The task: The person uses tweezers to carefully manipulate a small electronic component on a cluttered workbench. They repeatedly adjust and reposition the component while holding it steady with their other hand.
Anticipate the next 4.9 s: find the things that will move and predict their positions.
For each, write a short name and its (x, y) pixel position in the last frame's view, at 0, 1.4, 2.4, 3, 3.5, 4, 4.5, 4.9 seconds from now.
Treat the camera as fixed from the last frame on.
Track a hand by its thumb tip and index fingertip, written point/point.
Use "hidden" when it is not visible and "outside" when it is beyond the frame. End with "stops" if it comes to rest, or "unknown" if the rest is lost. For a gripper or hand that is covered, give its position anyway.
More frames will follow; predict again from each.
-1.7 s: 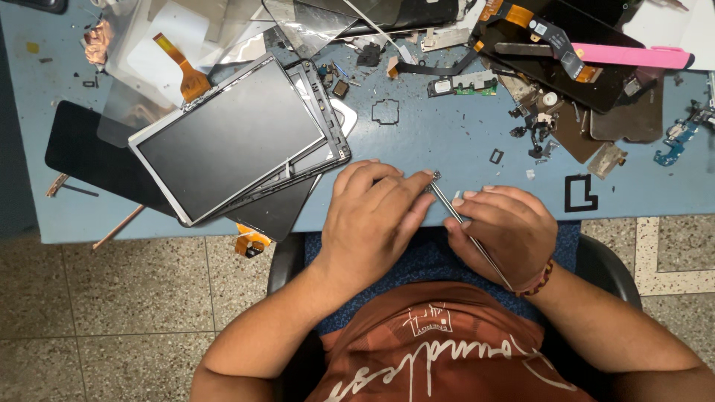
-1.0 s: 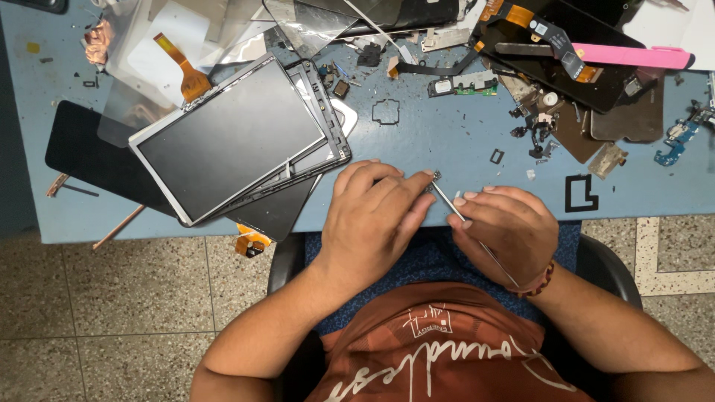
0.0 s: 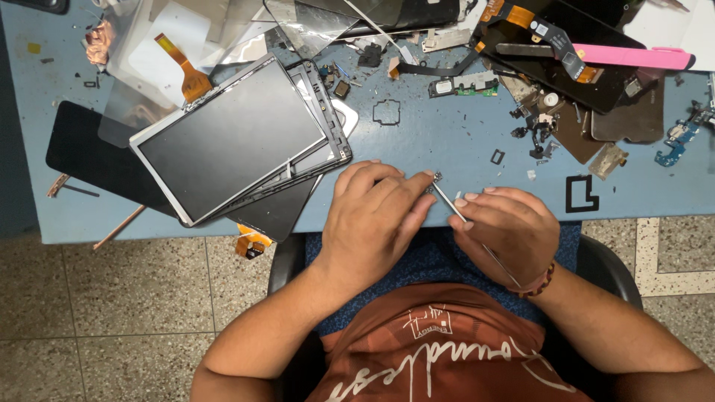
metal tweezers: (475, 234) (475, 235) (469, 243) (429, 246) (450, 214) (490, 209) (466, 232) (456, 237)
small circuit board strip: (432, 180) (434, 180) (427, 175) (400, 163) (400, 163) (433, 180) (428, 176) (421, 180)
left hand: (431, 203)/(431, 173) (431, 203)/(432, 172) (422, 195)/(420, 167) (400, 180)/(383, 146) (401, 179)/(375, 139) (424, 201)/(426, 176) (422, 196)/(422, 175) (417, 197)/(407, 160)
right hand: (449, 218)/(457, 214) (448, 219)/(464, 220) (438, 246)/(445, 232) (410, 242)/(411, 239) (413, 236)/(435, 203) (448, 205)/(474, 196) (430, 224)/(446, 221) (416, 232)/(442, 226)

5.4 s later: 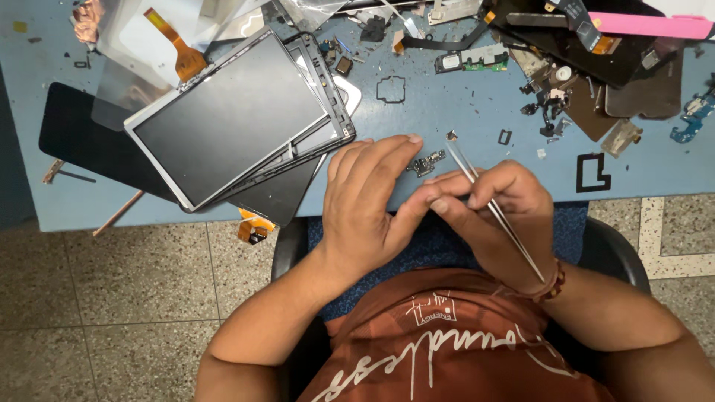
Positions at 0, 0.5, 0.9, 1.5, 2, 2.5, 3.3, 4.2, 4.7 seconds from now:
metal tweezers: (495, 210) (542, 152) (529, 202) (509, 208) (500, 211) (493, 217) (490, 220) (504, 214) (502, 214)
left hand: (433, 189)/(413, 142) (429, 181)/(425, 165) (429, 186)/(432, 166) (428, 186)/(430, 169) (428, 188)/(429, 170) (428, 188)/(429, 169) (430, 181)/(426, 152) stops
right hand: (447, 202)/(477, 200) (499, 137)/(524, 137) (492, 189)/(492, 185) (455, 183)/(481, 183) (450, 186)/(475, 188) (447, 192)/(472, 194) (447, 192)/(469, 186) (453, 185)/(483, 177) (450, 183)/(480, 180)

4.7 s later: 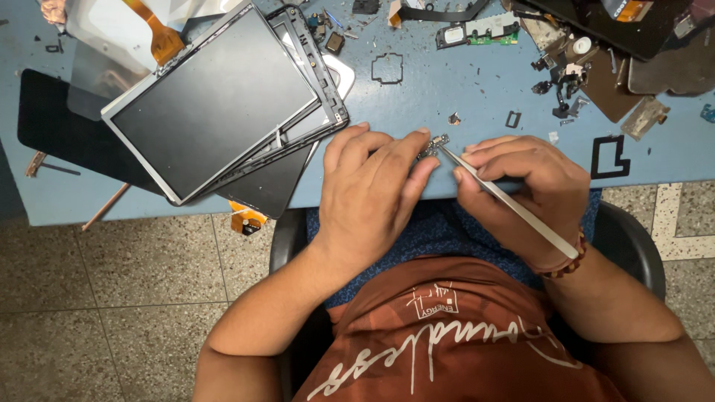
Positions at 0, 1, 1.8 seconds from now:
metal tweezers: (508, 202) (484, 207) (494, 204)
right hand: (454, 169)/(485, 166) (448, 180)/(464, 187) (448, 178)/(473, 181)

